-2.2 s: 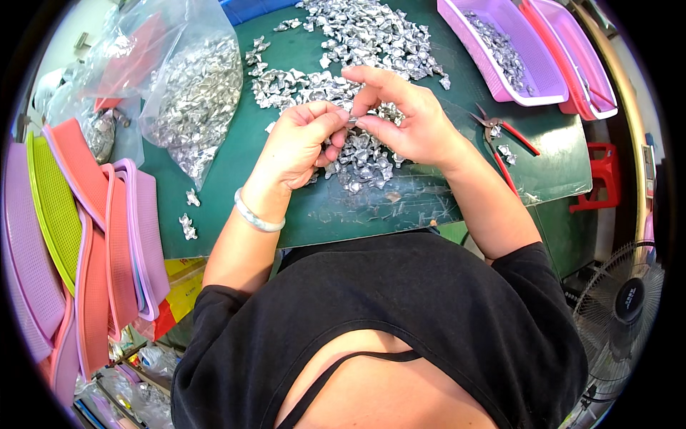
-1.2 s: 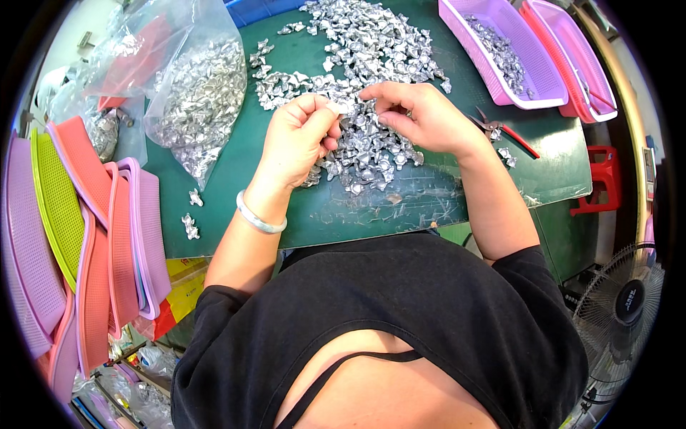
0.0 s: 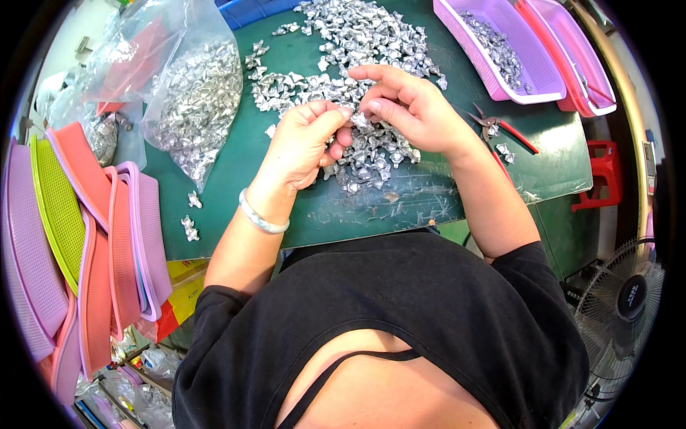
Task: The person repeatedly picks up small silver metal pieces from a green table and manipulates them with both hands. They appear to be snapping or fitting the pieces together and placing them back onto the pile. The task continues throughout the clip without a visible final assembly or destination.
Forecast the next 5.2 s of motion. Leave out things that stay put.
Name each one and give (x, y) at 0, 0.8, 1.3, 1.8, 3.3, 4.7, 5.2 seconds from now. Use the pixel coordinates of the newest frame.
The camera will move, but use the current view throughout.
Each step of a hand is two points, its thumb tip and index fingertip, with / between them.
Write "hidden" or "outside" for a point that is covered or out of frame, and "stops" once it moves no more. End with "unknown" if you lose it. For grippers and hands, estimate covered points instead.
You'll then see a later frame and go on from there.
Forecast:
small silver metal piece: (355, 116) (340, 113) (337, 113) hidden hidden hidden hidden
small silver metal piece: hidden hidden hidden (362, 118) (340, 107) hidden hidden
left hand: (346, 110)/(347, 121) (325, 101)/(331, 109) (320, 103)/(327, 108) (351, 114)/(354, 122) (324, 104)/(331, 108) (337, 108)/(344, 124) (334, 111)/(342, 124)
right hand: (373, 110)/(353, 75) (382, 130)/(354, 105) (373, 123)/(349, 101) (372, 115)/(355, 80) (385, 133)/(359, 115) (378, 127)/(356, 103) (377, 132)/(360, 112)

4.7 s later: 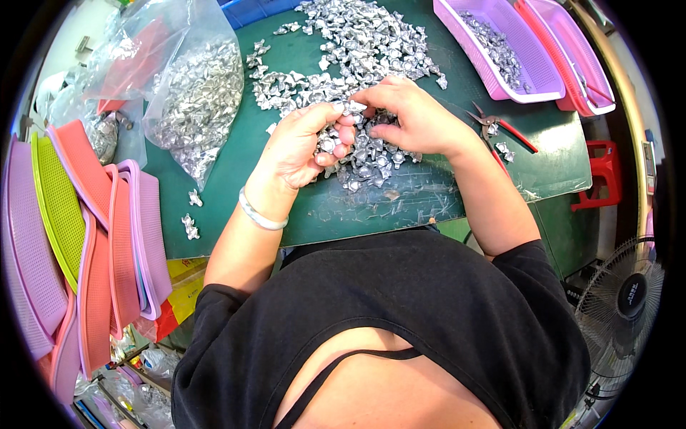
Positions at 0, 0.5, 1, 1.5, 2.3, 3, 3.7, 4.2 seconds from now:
handful of silver metal pieces: (327, 139) (324, 140) (318, 137) (311, 132) (326, 147) (323, 142) (305, 130) (322, 148)
small silver metal piece: (353, 108) (349, 108) (332, 106) hidden hidden hidden hidden hidden
left hand: (338, 106)/(345, 122) (335, 109)/(343, 122) (313, 112)/(324, 108) (299, 104)/(321, 104) (340, 111)/(348, 122) (334, 108)/(340, 121) (293, 104)/(306, 106) (332, 114)/(341, 127)
right hand: (379, 126)/(357, 102) (377, 131)/(361, 110) (369, 122)/(348, 101) (369, 125)/(341, 98) (370, 114)/(354, 71) (367, 113)/(349, 73) (363, 129)/(343, 94) (361, 123)/(340, 86)

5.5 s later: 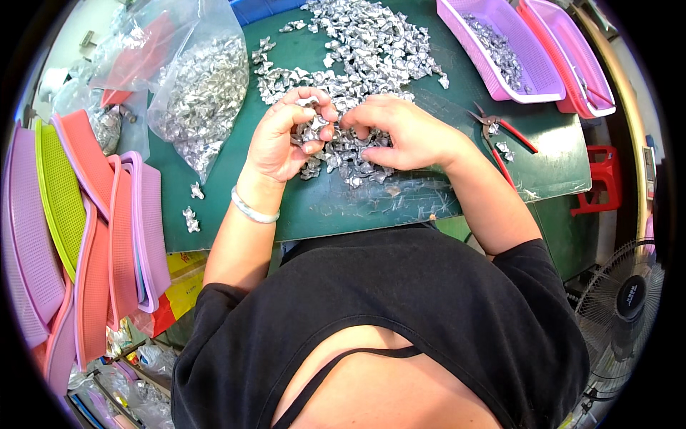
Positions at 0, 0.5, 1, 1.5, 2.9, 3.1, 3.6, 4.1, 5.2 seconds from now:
handful of silver metal pieces: (309, 129) (310, 134) (330, 148) (331, 144) hidden hidden hidden hidden hidden
left hand: (307, 106)/(319, 101) (315, 104)/(321, 112) (345, 117)/(357, 127) (339, 110)/(351, 119) (116, 8)/(118, 9) (149, 7)/(150, 4) (313, 71)/(320, 72) (319, 84)/(336, 93) (306, 85)/(321, 87)
right hand: (372, 144)/(353, 128) (366, 132)/(349, 109) (370, 110)/(359, 75) (368, 112)/(357, 72) (373, 97)/(361, 69) (380, 98)/(367, 73) (353, 86)/(341, 63) (345, 81)/(340, 49) (350, 88)/(339, 59)

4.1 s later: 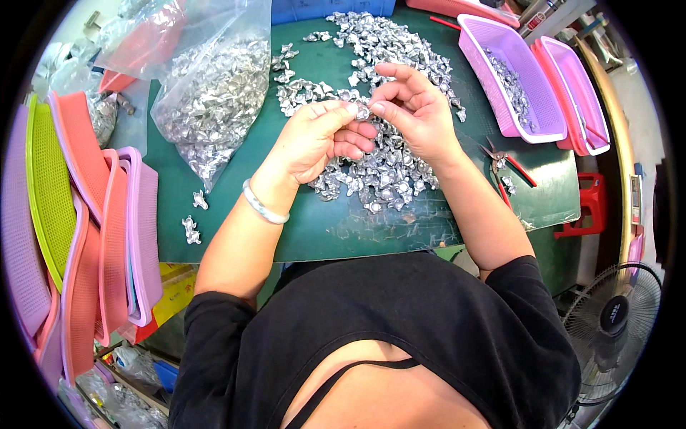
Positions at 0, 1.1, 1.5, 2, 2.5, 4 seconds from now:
small silver metal piece: (362, 109) (346, 109) hidden hidden hidden hidden
left hand: (351, 104)/(365, 115) (335, 102)/(349, 107) (352, 111)/(359, 121) (349, 112)/(353, 122) (351, 108)/(355, 116) (360, 118)/(365, 119)
right hand: (378, 105)/(377, 72) (378, 112)/(372, 81) (373, 117)/(369, 78) stops

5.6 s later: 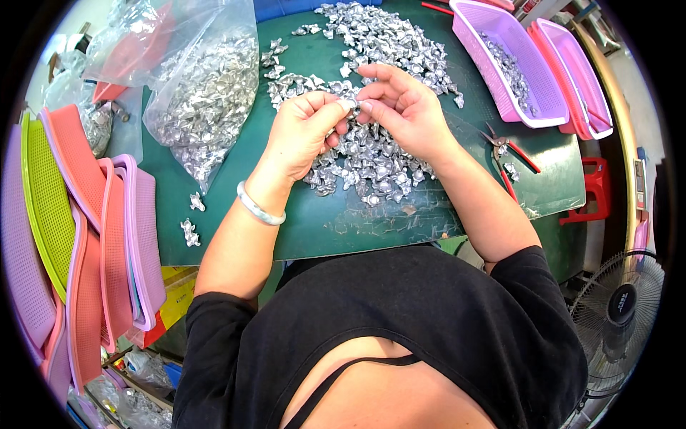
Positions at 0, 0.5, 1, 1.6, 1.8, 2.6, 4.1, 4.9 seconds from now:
handful of silver metal pieces: (329, 132) (323, 122) (319, 123) (325, 133) (323, 132) (316, 125) (319, 132) (323, 134)
small silver metal piece: (353, 106) (540, 43) hidden hidden hidden hidden hidden hidden
small silver metal piece: hidden hidden hidden (352, 103) (353, 108) (336, 97) hidden hidden
left hand: (345, 103)/(348, 112) (336, 100)/(347, 98) (331, 99)/(343, 98) (339, 101)/(350, 110) (342, 104)/(350, 116) (323, 99)/(334, 98) (337, 104)/(341, 114) (343, 100)/(347, 112)
right hand: (369, 105)/(361, 73) (542, 51)/(550, 40) (376, 89)/(365, 73) (367, 96)/(357, 68) (366, 98)/(353, 70) (378, 126)/(353, 95) (374, 121)/(359, 85) (377, 104)/(363, 69)

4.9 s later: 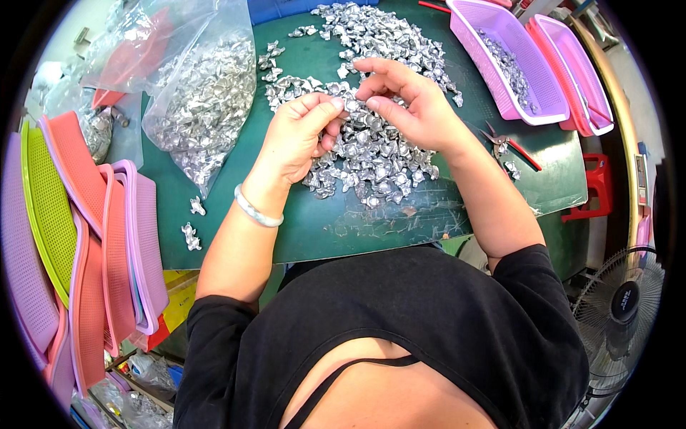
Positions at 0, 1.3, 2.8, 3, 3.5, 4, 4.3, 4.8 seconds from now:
handful of silver metal pieces: (320, 136) hidden (322, 134) (321, 132) (310, 123) (310, 125) (319, 134) (318, 134)
small silver metal piece: hidden (355, 113) (349, 109) (346, 107) (315, 99) hidden hidden hidden
left hand: (339, 102)/(344, 114) (347, 110)/(352, 124) (336, 104)/(340, 117) (333, 102)/(339, 116) (309, 94)/(328, 101) (314, 88)/(324, 104) (334, 101)/(343, 109) (332, 101)/(340, 116)
right hand: (374, 105)/(359, 70) (370, 113)/(353, 76) (376, 120)/(352, 96) (373, 119)/(352, 95) (369, 116)/(351, 91) (362, 106)/(346, 83) (365, 97)/(359, 69) (369, 121)/(351, 88)

